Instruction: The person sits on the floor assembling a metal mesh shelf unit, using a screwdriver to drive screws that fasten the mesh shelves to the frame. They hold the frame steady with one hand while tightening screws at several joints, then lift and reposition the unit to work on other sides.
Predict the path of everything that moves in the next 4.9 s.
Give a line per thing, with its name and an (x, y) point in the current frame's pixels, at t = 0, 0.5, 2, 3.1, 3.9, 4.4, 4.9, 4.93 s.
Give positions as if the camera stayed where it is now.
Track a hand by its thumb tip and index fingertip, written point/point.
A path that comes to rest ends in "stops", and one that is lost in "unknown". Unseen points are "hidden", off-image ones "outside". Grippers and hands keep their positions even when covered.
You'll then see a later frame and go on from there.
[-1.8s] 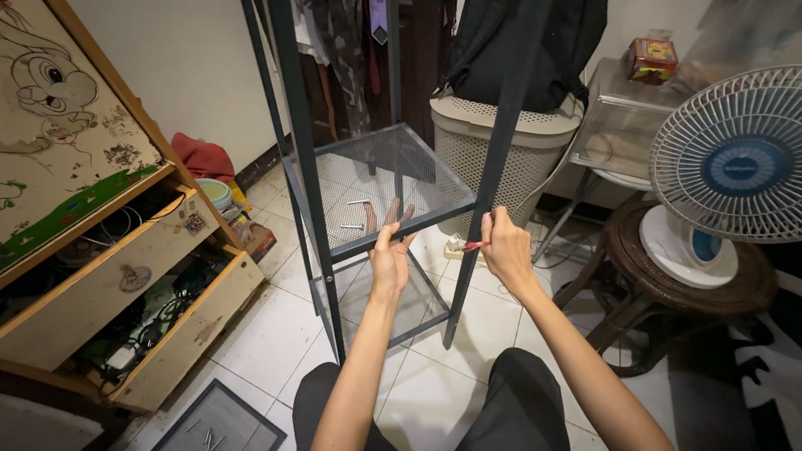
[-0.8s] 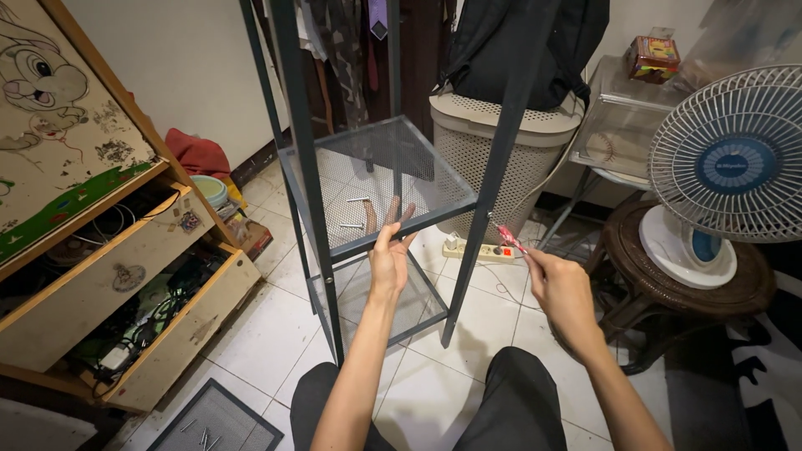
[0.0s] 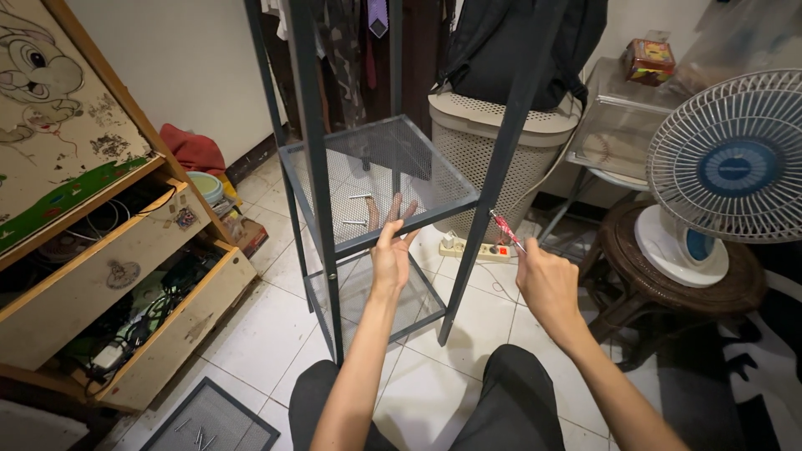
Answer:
left hand: (397, 223)/(400, 205) (400, 222)/(405, 222) (397, 222)/(402, 223) (397, 221)/(402, 221) (398, 221)/(403, 222) (396, 221)/(401, 221) (406, 323)/(393, 305) (391, 319)/(371, 301)
right hand: (519, 251)/(530, 255) (519, 245)/(524, 260) (528, 252)/(527, 246) (520, 244)/(520, 238) (515, 241)/(519, 247) (514, 237)/(514, 247) (519, 263)/(518, 265) (511, 262)/(512, 263)

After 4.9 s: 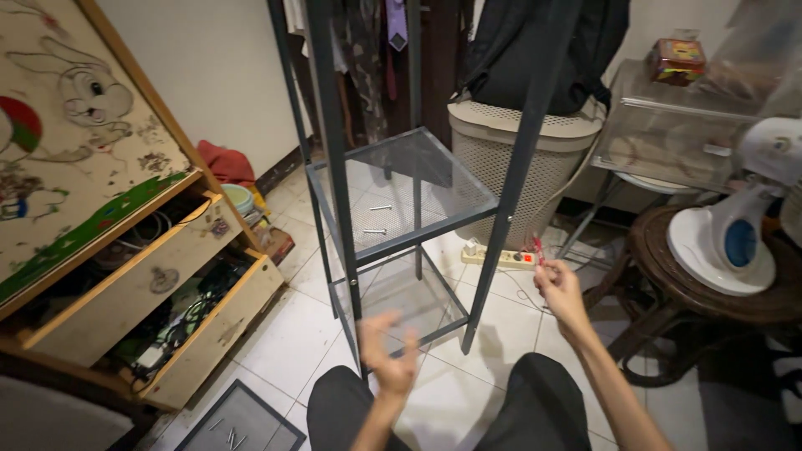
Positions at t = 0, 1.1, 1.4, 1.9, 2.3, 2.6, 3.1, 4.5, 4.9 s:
dark metal mesh shelf unit: (405, 192) (433, 186) stops
red-handled screwdriver: (539, 251) (549, 208) (566, 211) (512, 316) (511, 305) (514, 305) (520, 302) (524, 302) (525, 308)
left hand: (412, 325)/(392, 307) (464, 283)/(429, 242) (478, 284)/(441, 240) (504, 320)/(501, 305) (493, 291)/(502, 286) (492, 289)/(501, 285) (493, 286)/(500, 283) (508, 291)/(510, 297) (507, 292)/(507, 296)
right hand: (534, 269)/(535, 270) (529, 215)/(538, 213) (548, 225)/(558, 226) (529, 334)/(524, 314) (574, 362)/(555, 331) (587, 362)/(572, 342) (594, 348)/(583, 329) (580, 340)/(578, 329) (591, 328)/(579, 322)

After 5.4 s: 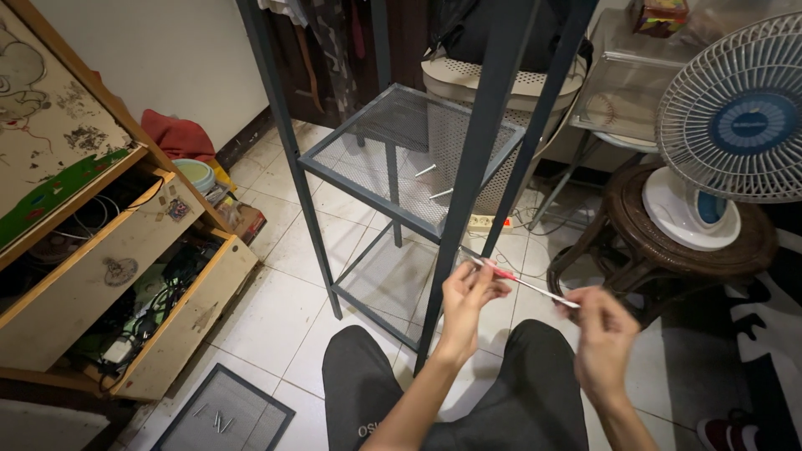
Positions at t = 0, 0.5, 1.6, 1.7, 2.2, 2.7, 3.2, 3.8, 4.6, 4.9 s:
dark metal mesh shelf unit: (412, 154) (412, 154) (449, 142) (457, 141) (469, 137) (476, 135) (473, 135) (470, 140) (478, 137) (478, 137)
red-handled screwdriver: (510, 277) (481, 297) (537, 254) (548, 244) (575, 211) (597, 192) (595, 151) (571, 138) (456, 271) (489, 242)
silver screw: (441, 194) (441, 194) (441, 194) (441, 194) (441, 194) (441, 194) (540, 114) (530, 124) (430, 267) (424, 252)
left hand: (487, 268)/(493, 272) (348, 225)/(308, 212) (342, 221)/(344, 216) (354, 230)/(356, 227) (419, 250)/(416, 247) (444, 243)/(438, 247) (444, 242)/(439, 243) (457, 250)/(453, 249) (430, 273)/(436, 265) (419, 260)/(423, 253)
right hand: (593, 286)/(569, 298) (450, 304)/(467, 286) (519, 261)/(531, 260) (532, 252)/(537, 248) (556, 209)/(569, 190) (588, 178)/(595, 177) (533, 116)/(540, 107) (548, 136)/(552, 135) (443, 275)/(438, 264) (466, 240)/(476, 222)

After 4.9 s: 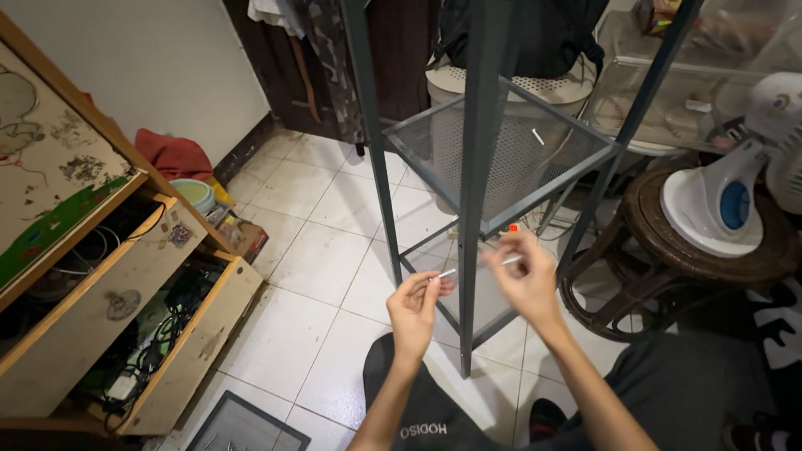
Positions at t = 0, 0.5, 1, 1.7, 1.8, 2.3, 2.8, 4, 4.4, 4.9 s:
red-handled screwdriver: (511, 259) (509, 251) (508, 250) (509, 251) (511, 250) (503, 258) (492, 264) (485, 260) stops
silver screw: (445, 273) (458, 247) (451, 251) (458, 244) (458, 245) (456, 246) (458, 245) (453, 241) stops
left hand: (437, 279)/(441, 272) (441, 256)/(443, 251) (433, 267)/(433, 259) (439, 261)/(442, 247) (438, 261)/(442, 245) (439, 259)/(438, 250) (439, 257)/(436, 253) (437, 256)/(435, 251) (441, 257)/(439, 249) (442, 252)/(440, 244)
right hand: (486, 257)/(496, 239) (489, 243)/(495, 207) (488, 244)/(492, 214) (487, 247)/(490, 213) (486, 245)/(493, 206) (485, 240)/(488, 214) (484, 238)/(488, 221) (475, 235)/(478, 222) stops

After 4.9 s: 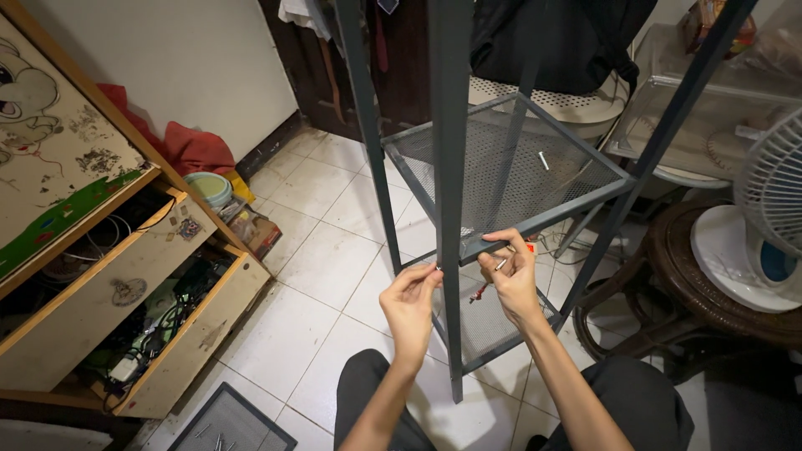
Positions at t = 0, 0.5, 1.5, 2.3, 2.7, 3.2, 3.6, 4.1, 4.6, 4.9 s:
red-handled screwdriver: (485, 286) (485, 287) (476, 289) stops
silver screw: (437, 268) (437, 269) (427, 272) hidden hidden hidden (410, 272) hidden hidden hidden
left hand: (438, 272)/(437, 263) (439, 273)/(433, 263) (427, 277)/(426, 269) (418, 273)/(420, 272) (415, 268)/(419, 284) (411, 274)/(414, 269) (404, 270)/(410, 274) (407, 273)/(409, 278) (410, 271)/(410, 281) (411, 267)/(412, 274)
right hand: (481, 254)/(487, 240) (480, 255)/(486, 242) (475, 261)/(482, 248) (469, 262)/(476, 248) (468, 262)/(475, 248) (461, 263)/(468, 249) (460, 263)/(467, 249) (463, 264)/(471, 250) (463, 261)/(469, 248) (464, 258)/(471, 244)

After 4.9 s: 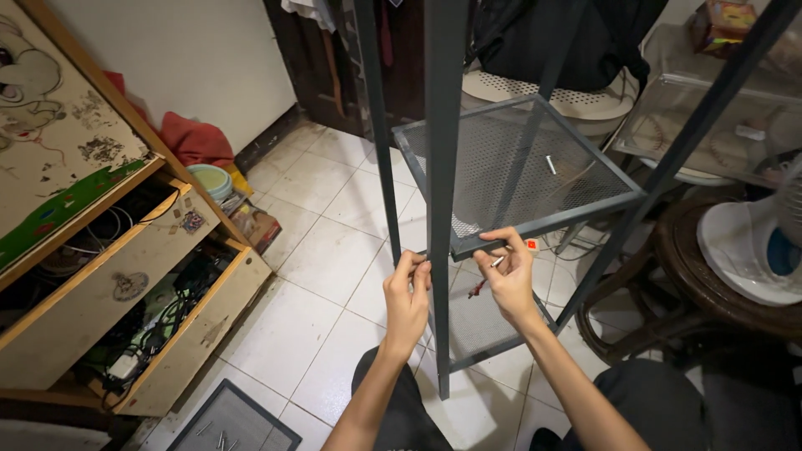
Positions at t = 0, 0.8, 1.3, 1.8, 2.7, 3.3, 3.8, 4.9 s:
dark metal mesh shelf unit: (511, 170) (512, 174) (508, 172) (526, 178) (545, 171) (532, 163) (521, 157) (514, 159)
red-handled screwdriver: (482, 283) (481, 308) (489, 329) hidden hidden hidden hidden (664, 345)
silver screw: hidden (670, 269) (670, 269) (670, 269) (670, 269) (670, 269) (670, 269) (667, 250)
left hand: (425, 261)/(426, 268) (384, 222)/(393, 221) (405, 164)/(396, 141) (415, 191)/(413, 168) (453, 236)/(450, 232) (455, 254)/(445, 233) (477, 293)/(437, 276) (616, 252)/(602, 225)
right hand: (476, 253)/(484, 238) (453, 292)/(489, 271) (432, 296)/(450, 284) (496, 322)/(515, 305) (610, 309)/(620, 292) (616, 288)/(623, 276) (605, 279)/(616, 265) (676, 338)/(661, 347)

